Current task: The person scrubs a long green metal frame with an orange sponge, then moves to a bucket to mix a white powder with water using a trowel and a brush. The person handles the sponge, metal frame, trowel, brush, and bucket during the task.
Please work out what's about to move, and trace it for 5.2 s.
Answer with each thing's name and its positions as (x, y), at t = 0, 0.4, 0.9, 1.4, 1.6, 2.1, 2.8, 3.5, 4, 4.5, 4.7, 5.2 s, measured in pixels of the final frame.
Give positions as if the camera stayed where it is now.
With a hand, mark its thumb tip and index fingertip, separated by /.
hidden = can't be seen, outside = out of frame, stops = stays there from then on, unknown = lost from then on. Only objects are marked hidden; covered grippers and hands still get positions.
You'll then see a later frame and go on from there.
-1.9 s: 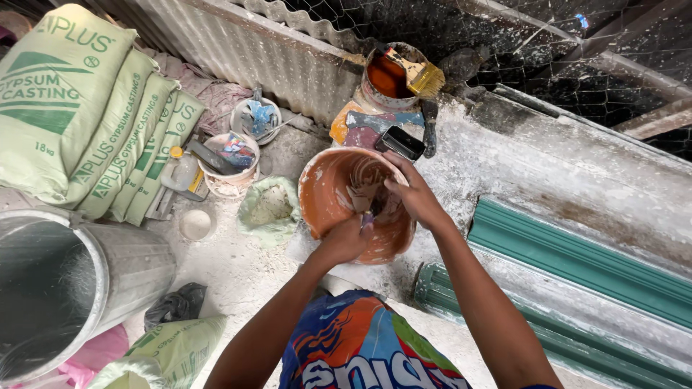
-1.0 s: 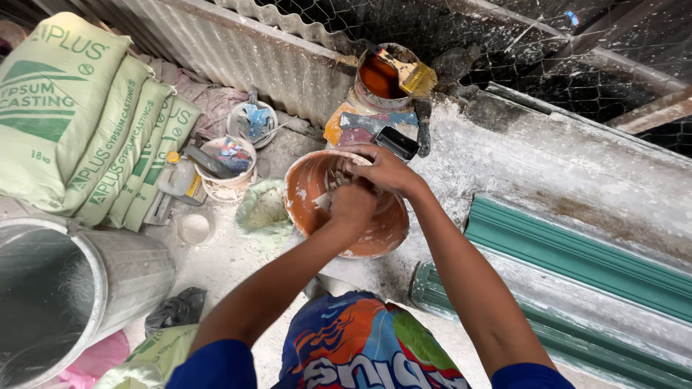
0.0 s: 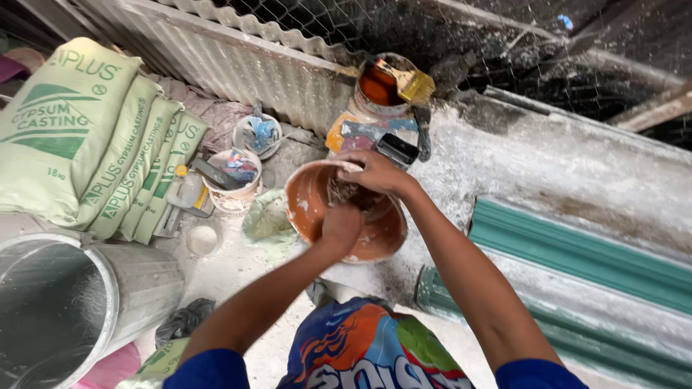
purple-handled scraper: (338, 201) (335, 190) hidden hidden hidden (293, 184) (295, 175) (373, 224) (365, 234) hidden hidden hidden
left hand: (352, 218)/(350, 222) (339, 212)/(339, 214) (328, 199)/(323, 202) (317, 197)/(313, 195) (317, 196)/(303, 198) (283, 188)/(279, 182) (283, 189)/(275, 184) (366, 241)/(362, 242) (364, 247)/(363, 241) (357, 232)/(352, 236) (354, 223)/(348, 227) (346, 224)/(346, 223)
right hand: (336, 178)/(329, 161) (327, 180)/(320, 159) (324, 166)/(322, 151) (327, 163)/(330, 150) (323, 163)/(330, 151) (319, 160)/(327, 153) (334, 161)/(339, 154) (340, 169)/(345, 161) (345, 167)/(348, 158) stops

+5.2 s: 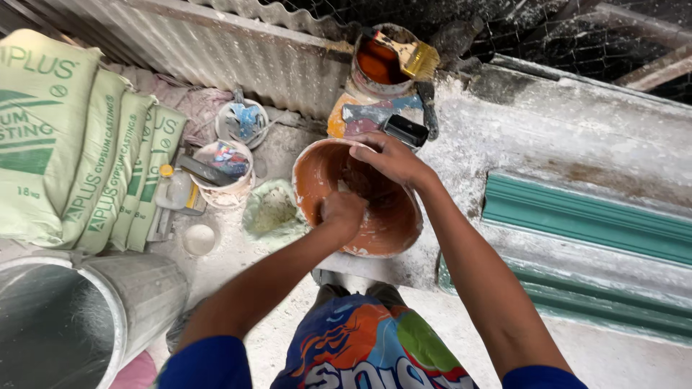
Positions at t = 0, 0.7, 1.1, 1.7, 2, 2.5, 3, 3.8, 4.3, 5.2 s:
orange plastic bucket: (357, 198) (361, 194) (365, 201) (362, 194) (362, 192) (392, 219) (364, 209) (367, 213) (359, 212) (351, 208)
purple-handled scraper: hidden (381, 197) (376, 197) (371, 169) (368, 155) (408, 225) (394, 230) (374, 246) (405, 235) (392, 269)
left hand: (354, 212)/(353, 210) (377, 193)/(377, 197) (380, 187)/(379, 194) (352, 182)/(353, 185) (351, 180)/(358, 170) (398, 243)/(397, 229) (396, 200)/(397, 200) (405, 217)/(401, 220) (406, 200)/(409, 202) (388, 244)/(379, 237)
right hand: (352, 151)/(350, 143) (369, 150)/(367, 145) (365, 158)/(358, 147) (353, 141)/(348, 138) (371, 138)/(365, 134) (422, 185)/(416, 156) (388, 178)/(381, 157) (382, 187)/(372, 163) (371, 184)/(360, 162) (363, 178)/(355, 159)

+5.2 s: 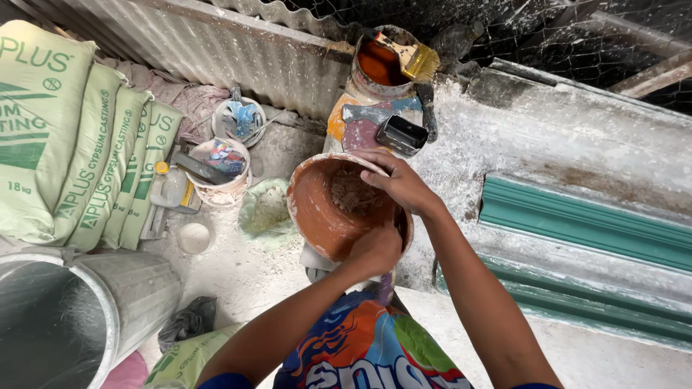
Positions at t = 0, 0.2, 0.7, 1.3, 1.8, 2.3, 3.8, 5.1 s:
orange plastic bucket: (349, 209) (351, 213) (348, 207) (346, 205) (347, 207) (352, 199) (457, 195) (244, 195)
purple-handled scraper: (388, 270) (339, 274) (390, 246) hidden hidden (301, 162) (374, 180) (375, 177)
left hand: (385, 244)/(376, 237) (382, 245)/(381, 240) (369, 253)/(369, 241) (354, 235)/(353, 230) (352, 231)/(349, 236) (282, 177)/(281, 173) (366, 196)/(367, 176) (193, 224)/(183, 205)
right hand: (362, 179)/(354, 159) (364, 180)/(358, 157) (367, 182)/(361, 156) (370, 179)/(362, 152) (371, 183)/(363, 153) (376, 170)/(368, 147) (515, 218)/(510, 208) (306, 181)/(286, 178)

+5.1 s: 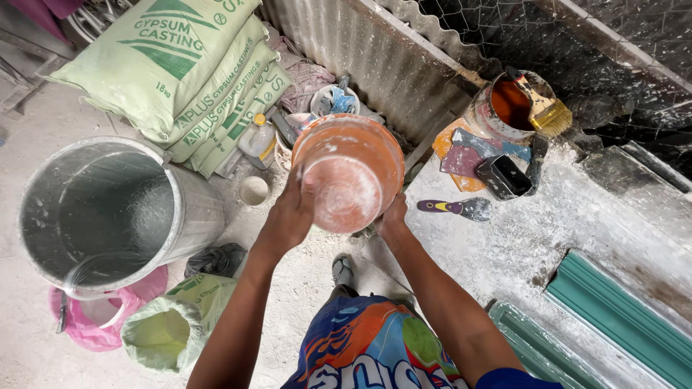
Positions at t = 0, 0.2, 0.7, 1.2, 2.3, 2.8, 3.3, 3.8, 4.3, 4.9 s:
orange plastic bucket: (347, 173) (359, 164) (404, 159) (473, 206) (544, 255) (528, 256) (520, 260) (515, 257) (530, 250) (485, 257)
purple-handled scraper: (454, 207) (454, 207) (454, 207) hidden (500, 176) (496, 185) (514, 178) stops
wide paintbrush with yellow bristles: (541, 106) (541, 106) (541, 106) (541, 106) (541, 106) (541, 106) (531, 96) (518, 89) (547, 81) (461, 113)
left hand: (312, 178)/(302, 159) (357, 208)/(318, 156) (396, 196)/(386, 160) (395, 191)/(415, 197) (482, 188)/(481, 170) (526, 146)/(511, 126) (550, 86)/(533, 85) (522, 96)/(518, 86) (546, 93)/(547, 83) (449, 99)/(461, 96)
right hand: (398, 184)/(379, 174) (393, 182)/(377, 174) (449, 192)/(434, 178) (544, 246)/(578, 220) (577, 308)/(576, 294) (564, 303)/(564, 290) (559, 303)/(559, 291) (557, 300)/(556, 291) (561, 292)/(547, 286) (528, 308)/(524, 290)

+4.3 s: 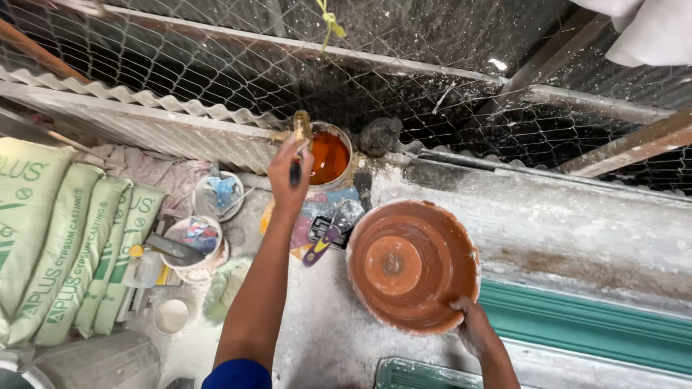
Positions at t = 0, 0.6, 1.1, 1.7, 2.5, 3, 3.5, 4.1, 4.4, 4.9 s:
orange plastic bucket: (413, 267) (366, 304) (269, 312) (264, 309) (277, 304) (273, 302) (259, 300) (268, 300) stops
wide paintbrush with yellow bristles: (299, 140) (231, 211) (253, 308) (256, 309) (273, 318) (249, 313) (237, 346) (251, 336) (257, 332) (261, 363)
left hand: (308, 149)/(306, 139) (212, 204)/(231, 190) (266, 315)/(265, 296) (275, 299)/(274, 289) (278, 319)/(274, 306) (277, 315)/(277, 295) (258, 330)/(258, 315) (295, 312)/(292, 297) (277, 326)/(277, 321) (266, 356)/(267, 344)
right hand: (453, 299)/(443, 295) (418, 342)/(417, 316) (325, 342)/(329, 293) (311, 360)/(307, 315) (315, 353)/(333, 299) (309, 357)/(326, 311) (296, 350)/(314, 301) (307, 356)/(321, 307) (306, 358)/(324, 311) (300, 365)/(329, 310)

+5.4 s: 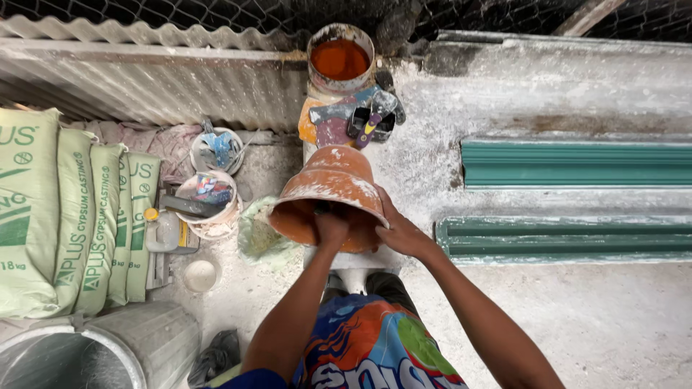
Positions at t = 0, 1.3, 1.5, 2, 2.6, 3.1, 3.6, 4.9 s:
orange plastic bucket: (330, 200) (328, 200) (333, 202) (332, 201) (351, 208) (351, 211) (350, 217) (346, 216)
wide paintbrush with yellow bristles: (322, 210) (330, 213) (320, 214) (302, 230) (323, 217) (349, 208) (354, 194) (365, 204)
left hand: (347, 207)/(340, 204) (355, 203)/(355, 195) (347, 209)/(336, 196) (319, 227)/(318, 224) (346, 214)/(342, 209) (372, 213)/(374, 209) (356, 201)/(351, 202) (354, 199)/(353, 199)
right hand: (380, 230)/(377, 184) (372, 243)/(380, 194) (378, 245)/(387, 199) (375, 250)/(390, 211) (378, 220)/(380, 183) (386, 197)/(376, 171) (372, 181)/(358, 166) (354, 175)/(345, 170)

